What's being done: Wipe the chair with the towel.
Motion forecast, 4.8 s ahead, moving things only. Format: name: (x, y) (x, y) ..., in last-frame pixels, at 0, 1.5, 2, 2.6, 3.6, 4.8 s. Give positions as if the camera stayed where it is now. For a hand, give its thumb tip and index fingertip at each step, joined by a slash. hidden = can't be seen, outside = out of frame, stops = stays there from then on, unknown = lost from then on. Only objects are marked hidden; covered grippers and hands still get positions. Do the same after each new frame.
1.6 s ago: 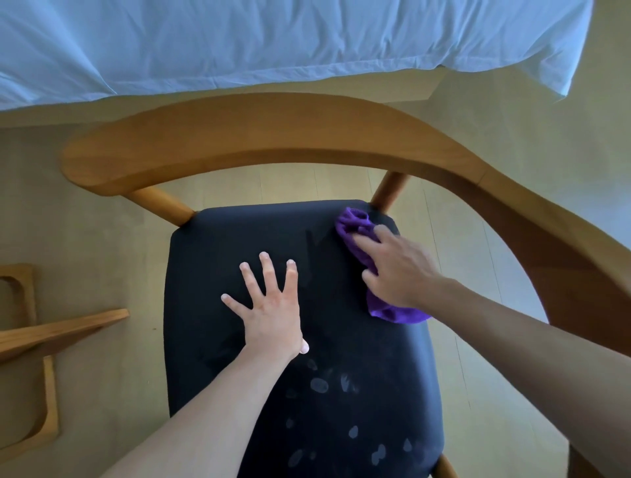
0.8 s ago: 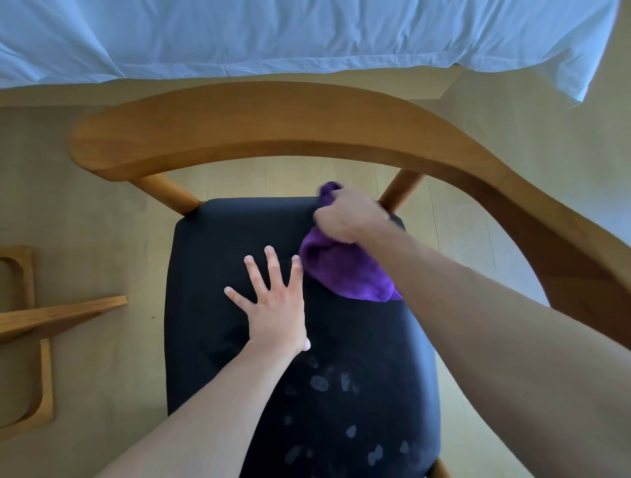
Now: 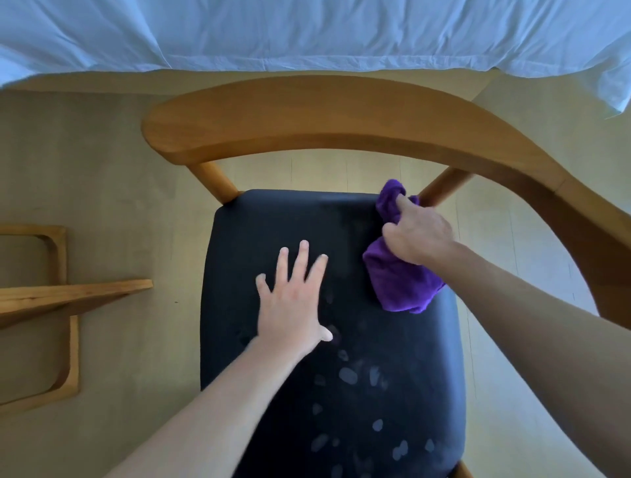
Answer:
purple towel: (397, 261) (384, 299) (393, 297) (388, 255) (328, 302) (320, 342)
left hand: (333, 331)/(321, 246) (276, 325)/(255, 262) (255, 359)/(246, 293) (229, 363)/(239, 293) (236, 372)/(232, 286) (232, 372)/(214, 320)
right hand: (394, 224)/(397, 200) (373, 272)/(372, 232) (379, 264)/(381, 235) (373, 218)/(370, 187) (284, 293)/(285, 261) (298, 314)/(282, 280)

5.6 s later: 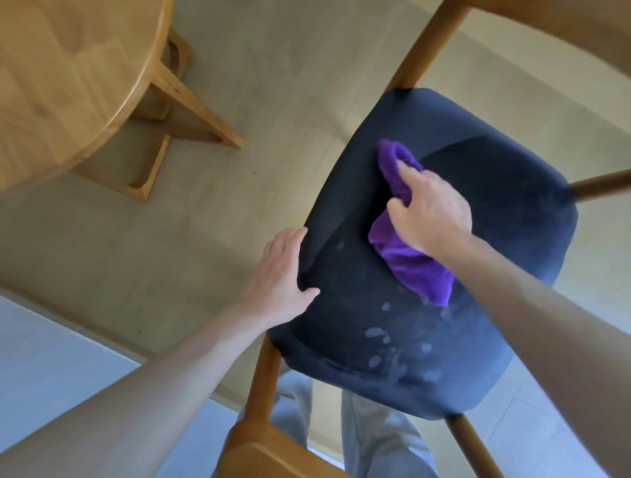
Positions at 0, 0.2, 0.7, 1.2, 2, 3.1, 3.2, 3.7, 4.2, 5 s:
purple towel: (404, 237) (389, 258) (431, 213) (390, 269) (383, 285) (354, 286) (376, 233) (355, 275) (351, 288) (346, 313)
left hand: (316, 286)/(302, 227) (314, 279)/(301, 224) (333, 275)/(327, 218) (315, 280)/(304, 210) (304, 293)/(293, 217) (283, 246)/(286, 177) (290, 243)/(291, 183) (269, 255)/(276, 213) (277, 302)/(276, 248) (284, 422)/(239, 384)
right hand: (397, 197)/(394, 164) (347, 262)/(351, 229) (435, 164)/(438, 131) (346, 281)/(326, 240) (310, 302)/(300, 272) (317, 251)/(289, 246) (349, 183)/(313, 174) (298, 289)/(293, 275) (336, 268)/(330, 230) (291, 322)/(280, 299)

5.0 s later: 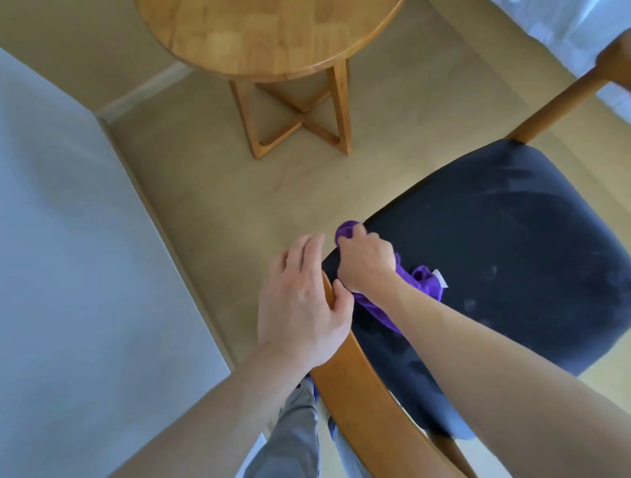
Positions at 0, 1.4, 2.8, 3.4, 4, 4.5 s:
purple towel: (394, 279) (397, 278) (450, 348) (464, 365) (500, 378) (478, 367)
left hand: (339, 283)/(321, 240) (332, 277)/(322, 276) outside/(418, 477) outside outside outside
right hand: (347, 262)/(346, 243) (348, 295)/(334, 273) (435, 409)/(404, 396) (456, 406)/(429, 381) (484, 391)/(453, 381) (452, 386)/(415, 374)

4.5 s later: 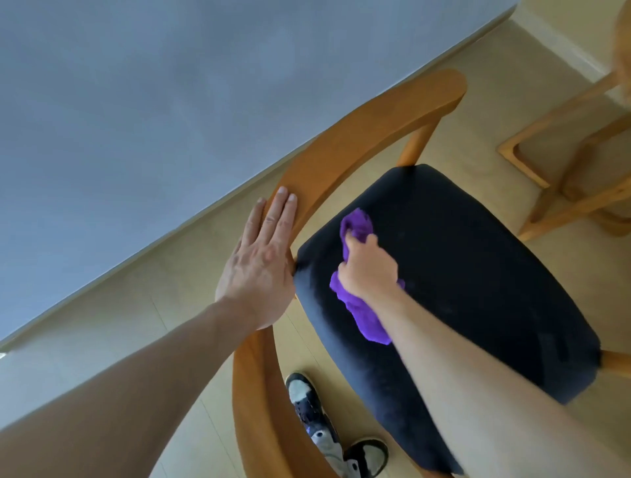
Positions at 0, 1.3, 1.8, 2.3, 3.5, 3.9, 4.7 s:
purple towel: (360, 286) (358, 281) (375, 315) (383, 331) (426, 387) (466, 403) (467, 404)
left hand: (280, 253)/(286, 192) (283, 263)/(287, 192) (280, 260)/(290, 192) (279, 258)/(288, 193) outside outside outside
right hand: (345, 259)/(350, 233) (300, 284)/(303, 270) (340, 348)/(329, 340) (352, 382)/(342, 372) (419, 433)/(403, 433) (474, 464)/(456, 469) outside/(481, 471)

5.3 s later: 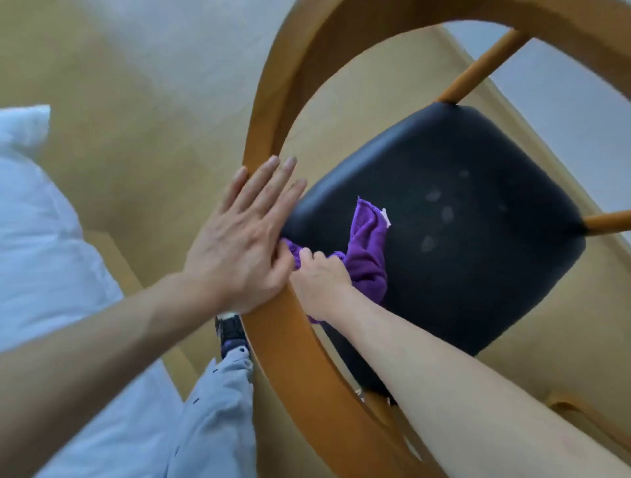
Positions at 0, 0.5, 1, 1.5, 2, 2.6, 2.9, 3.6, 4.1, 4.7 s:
purple towel: (357, 256) (364, 270) (384, 296) (396, 319) (480, 270) (477, 276) (436, 314) (456, 251) (402, 292) (408, 284)
left hand: (291, 241)/(301, 178) (328, 347)/(294, 284) (328, 342)/(293, 283) (352, 378)/(312, 322) (355, 386)/(341, 355) (334, 311)/(328, 268) (327, 241)/(334, 218) (330, 252)/(329, 232) (331, 247)/(327, 229) (331, 243)/(326, 227)
right hand: (300, 283)/(298, 275) (314, 308)/(303, 288) (357, 365)/(348, 357) (376, 345)/(357, 311) (477, 245)/(480, 215) (471, 250)/(479, 222) (409, 315)/(398, 278) (474, 216)/(485, 198) (356, 301)/(345, 264) (401, 259)/(396, 225)

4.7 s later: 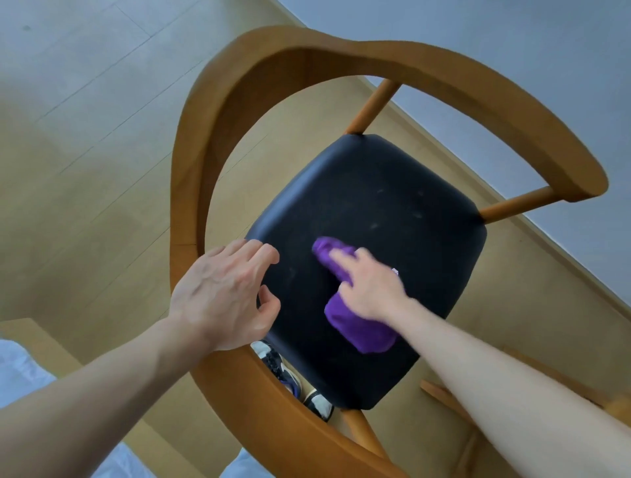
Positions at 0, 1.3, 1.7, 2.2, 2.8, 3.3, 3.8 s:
purple towel: (355, 301) (411, 266) (386, 295) (371, 285) (351, 298) (349, 279) (335, 252)
left hand: (272, 290)/(266, 272) (265, 304)/(263, 278) (264, 305)/(263, 278) (268, 301)/(268, 274) (266, 290)/(260, 267) stops
right hand: (344, 280)/(334, 249) (424, 231)/(435, 211) (379, 268)/(365, 241) (355, 261)/(332, 236) (325, 298)/(295, 283) (315, 292)/(289, 261) (299, 258)/(289, 233)

